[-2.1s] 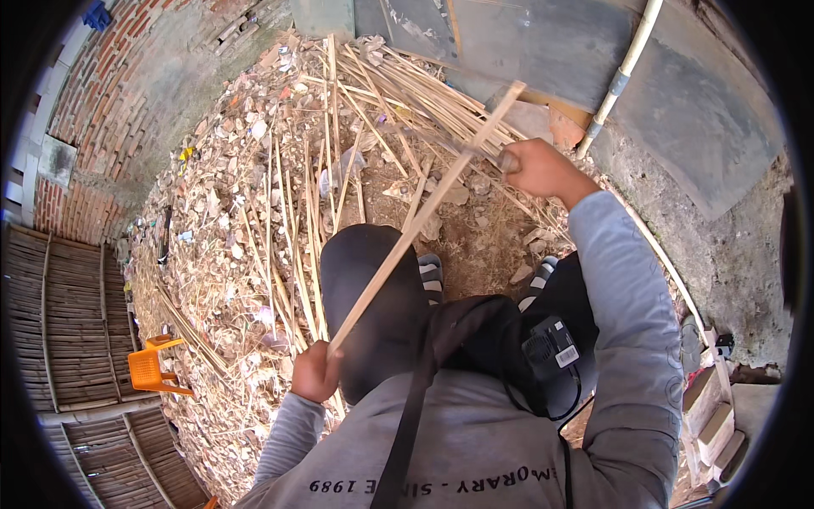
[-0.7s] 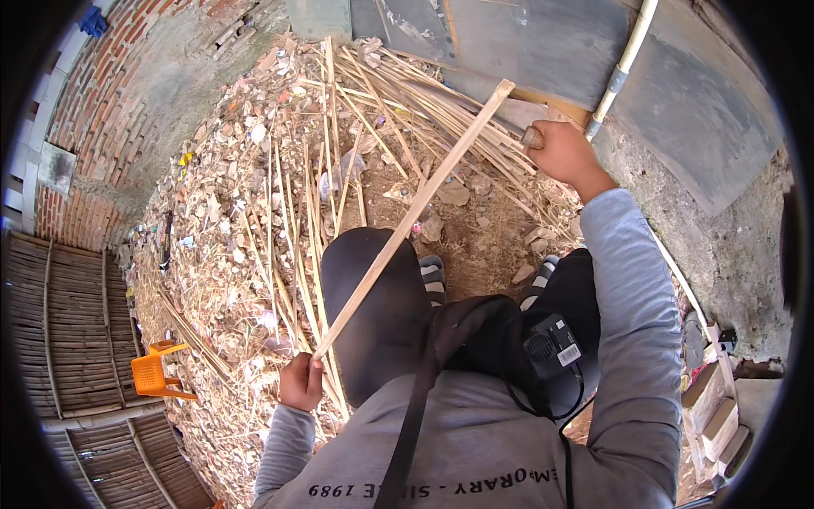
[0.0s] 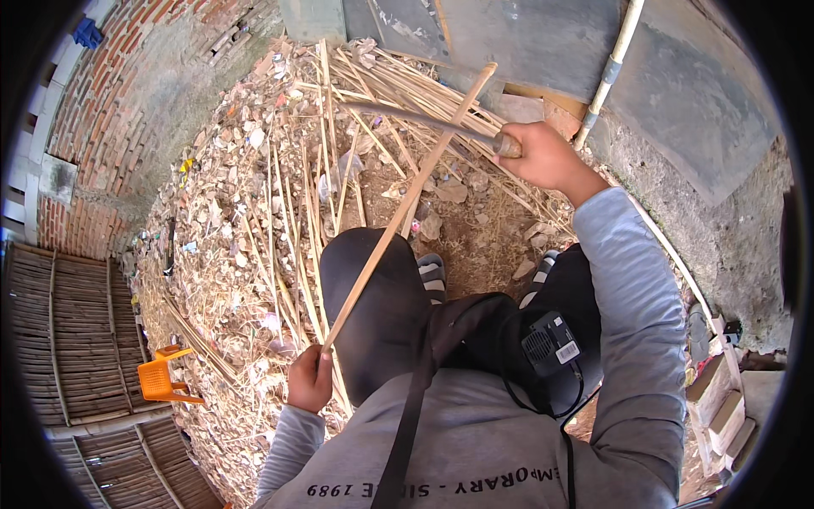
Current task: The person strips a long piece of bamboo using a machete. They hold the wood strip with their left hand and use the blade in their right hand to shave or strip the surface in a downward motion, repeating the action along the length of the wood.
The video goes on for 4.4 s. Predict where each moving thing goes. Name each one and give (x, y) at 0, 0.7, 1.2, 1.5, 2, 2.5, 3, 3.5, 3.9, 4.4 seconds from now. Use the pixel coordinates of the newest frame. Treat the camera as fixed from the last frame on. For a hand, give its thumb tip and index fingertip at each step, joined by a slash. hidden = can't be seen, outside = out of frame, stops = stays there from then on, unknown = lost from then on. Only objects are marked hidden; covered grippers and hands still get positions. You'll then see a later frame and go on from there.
machete with wooden handle: (435, 123) (396, 200) (392, 210) (429, 143) (412, 158) (396, 188) (394, 213) (404, 178) (399, 201) (449, 151)
right hand: (499, 156)/(502, 136) (475, 200)/(471, 186) (479, 192)/(469, 184) (496, 173)/(496, 158) (490, 182)/(488, 169) (478, 191)/(478, 180) (479, 195)/(478, 187) (485, 191)/(480, 182) (480, 201)/(478, 190) (494, 185)/(494, 177)

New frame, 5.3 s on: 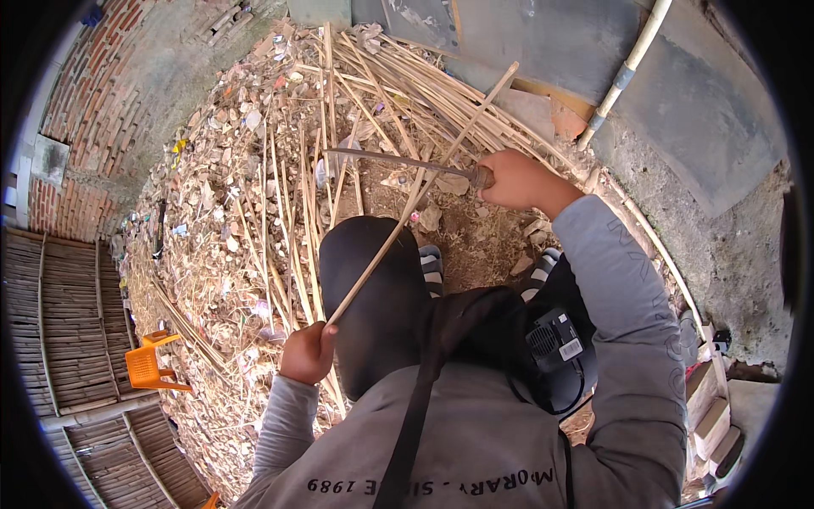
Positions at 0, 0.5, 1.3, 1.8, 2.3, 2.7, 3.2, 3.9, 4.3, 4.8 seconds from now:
machete with wooden handle: (413, 163) (401, 159) (481, 126) (415, 172) (394, 202) (389, 199) (446, 150) (448, 141) (420, 140) (422, 147)
right hand: (486, 193)/(487, 184) (479, 189)/(483, 177) (518, 150)/(521, 140) (481, 192)/(488, 171) (483, 191)/(475, 179) (478, 193)/(472, 182) (502, 174)/(496, 159) (504, 172)/(503, 158) (489, 179)/(490, 166) (500, 175)/(495, 159)

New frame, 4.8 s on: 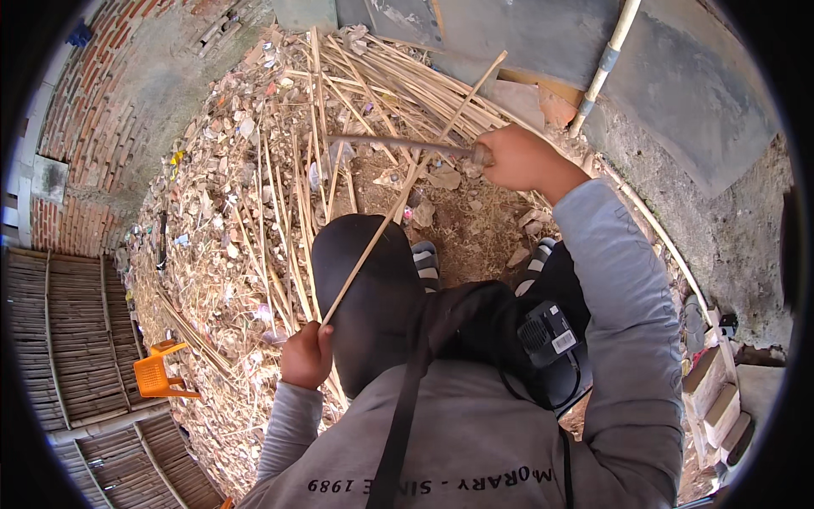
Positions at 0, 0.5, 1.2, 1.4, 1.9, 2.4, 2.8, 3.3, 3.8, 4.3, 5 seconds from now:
long bamboo strip: (406, 192) (396, 186) (401, 188) (401, 186) (401, 182) (405, 223) (395, 219) (396, 219) (394, 216) (388, 196) (402, 203)
machete with wooden handle: (411, 144) (368, 216) (374, 201) (389, 166) (400, 141) (399, 182) (396, 167) (437, 122) (488, 109) (490, 46) (388, 191)
left hand: (327, 326)/(318, 341) (332, 323)/(333, 340) (330, 321)/(327, 341) (332, 318)/(329, 337) (329, 320)/(327, 338) (313, 351)/(312, 366) (311, 357)/(315, 370) (303, 356)/(303, 373) (308, 359)/(305, 374) (321, 345)/(316, 349) (327, 342)/(325, 360)
right hand: (490, 168)/(485, 152) (453, 205)/(450, 195) (455, 197)/(454, 185) (457, 188)/(461, 178) (472, 172)/(474, 159) (483, 182)/(476, 166) (483, 170)/(480, 159) (500, 154)/(497, 136) (517, 141)/(527, 126) (507, 103)/(516, 89) (470, 179)/(466, 168)

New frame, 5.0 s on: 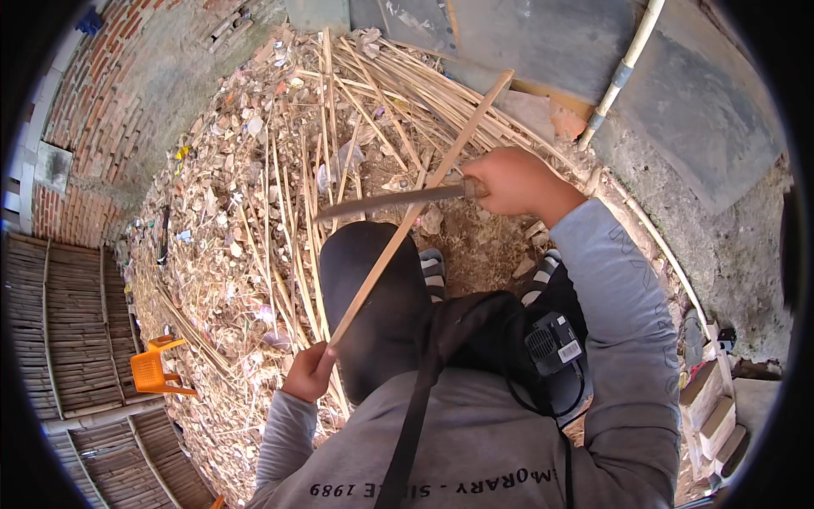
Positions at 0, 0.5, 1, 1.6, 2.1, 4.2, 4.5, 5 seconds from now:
long bamboo strip: (416, 210) (408, 207) (414, 209) (429, 217) (427, 204) (428, 197) (412, 179) (399, 228)
machete with wooden handle: (403, 197) (393, 224) (424, 187) (430, 172) (411, 167) (423, 163) (456, 105) (440, 160)
left hand: (334, 346)/(331, 364) (330, 345)/(335, 366) (334, 345)/(331, 360) (339, 347)/(331, 355) (339, 338)/(332, 355) (337, 335)/(329, 353) (338, 331)/(333, 348) (307, 361)/(302, 374)
right hand: (486, 189)/(482, 178) (481, 206)/(478, 195) (506, 193)/(495, 177) (501, 191)/(494, 168) (490, 187)/(492, 169) (509, 174)/(499, 156) (531, 144)/(529, 130) (521, 176)/(519, 161)

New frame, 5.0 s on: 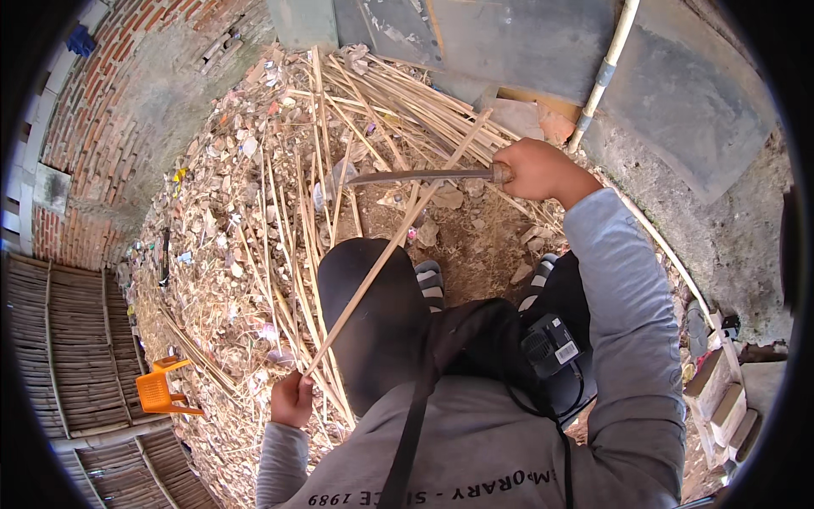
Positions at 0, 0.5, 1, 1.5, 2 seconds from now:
long bamboo strip: (394, 243) (393, 249) (390, 228) (414, 214) (418, 217)
machete with wooden handle: (430, 174) (485, 129) (524, 109) (406, 202) (449, 157)
left hand: (311, 376)/(306, 389) (307, 377)/(303, 390) (312, 372)/(310, 384) (336, 355)/(332, 364) (338, 346)/(330, 355)
right hand: (510, 184)/(508, 170) (522, 167)/(519, 152) (529, 138)/(536, 126) (483, 205)/(478, 183) (488, 193)/(484, 175)

